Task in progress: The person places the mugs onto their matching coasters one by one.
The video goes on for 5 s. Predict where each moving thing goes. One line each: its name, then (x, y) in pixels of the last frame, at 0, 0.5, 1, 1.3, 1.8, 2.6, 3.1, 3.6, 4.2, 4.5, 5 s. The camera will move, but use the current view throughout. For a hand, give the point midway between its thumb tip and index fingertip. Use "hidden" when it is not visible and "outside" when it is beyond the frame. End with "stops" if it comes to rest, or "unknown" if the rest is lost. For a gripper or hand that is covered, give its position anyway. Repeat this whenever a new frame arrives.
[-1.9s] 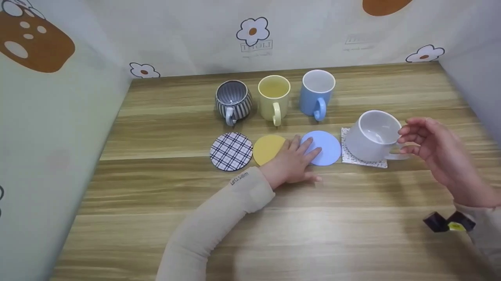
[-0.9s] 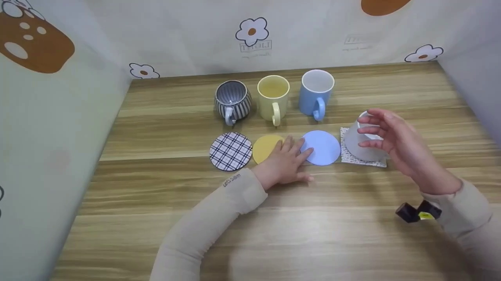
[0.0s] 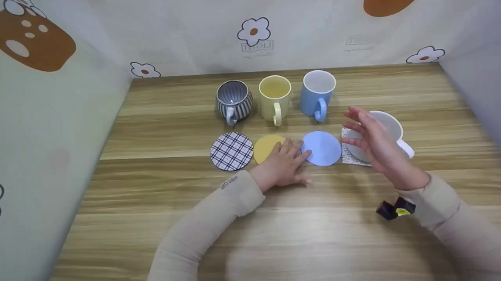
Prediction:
right hand: (348, 112) (339, 111) (334, 110) (331, 109) (328, 106) (321, 108) (320, 108) (319, 107) (315, 106) stops

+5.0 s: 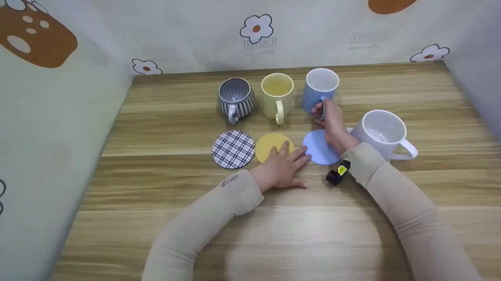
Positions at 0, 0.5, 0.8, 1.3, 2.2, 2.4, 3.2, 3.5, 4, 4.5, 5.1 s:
right hand: (317, 105) (319, 106) (319, 107) (320, 108) (321, 108) (321, 108) (326, 106) (327, 107) (328, 109) (328, 113) (330, 117)

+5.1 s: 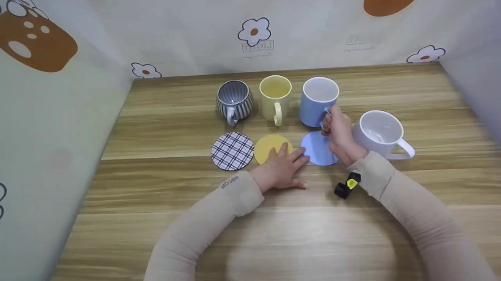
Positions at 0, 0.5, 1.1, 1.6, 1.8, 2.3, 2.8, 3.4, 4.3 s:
blue mug: (319, 102) (319, 105) (322, 107) (322, 110) (323, 112) (324, 114) (324, 116) (324, 119) (327, 122)
right hand: (327, 118) (328, 120) (332, 123) (333, 127) (334, 128) (336, 130) (337, 133) (338, 136) (342, 139)

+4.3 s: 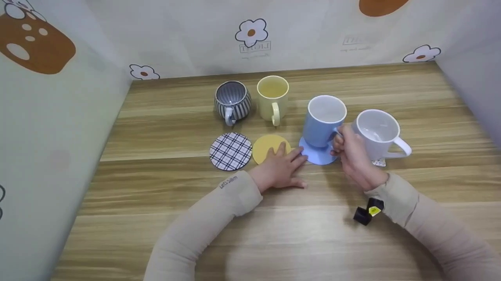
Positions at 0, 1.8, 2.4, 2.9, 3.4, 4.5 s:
blue mug: (324, 122) (324, 130) (325, 133) stops
right hand: (339, 138) (341, 147) (342, 149) (342, 151) stops

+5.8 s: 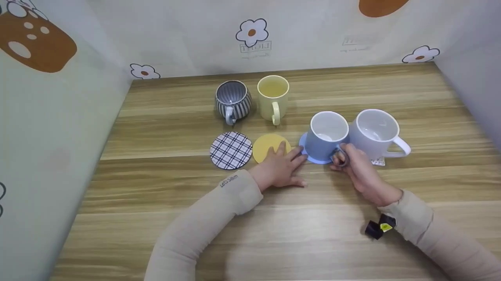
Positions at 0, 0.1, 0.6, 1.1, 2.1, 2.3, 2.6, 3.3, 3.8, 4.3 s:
right hand: (340, 154) (338, 154) (336, 150) (344, 148) (350, 122) (347, 116) (339, 109) (312, 102) (292, 106) (281, 111)

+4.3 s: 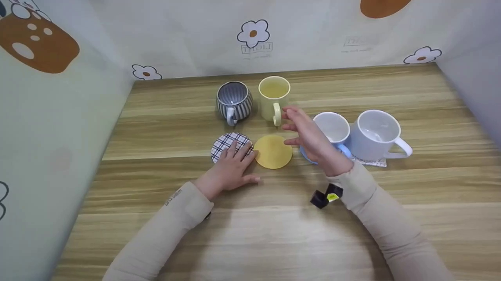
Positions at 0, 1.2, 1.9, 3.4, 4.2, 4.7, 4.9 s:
right hand: (282, 112) (279, 111) (275, 113) (268, 112) (272, 114) stops

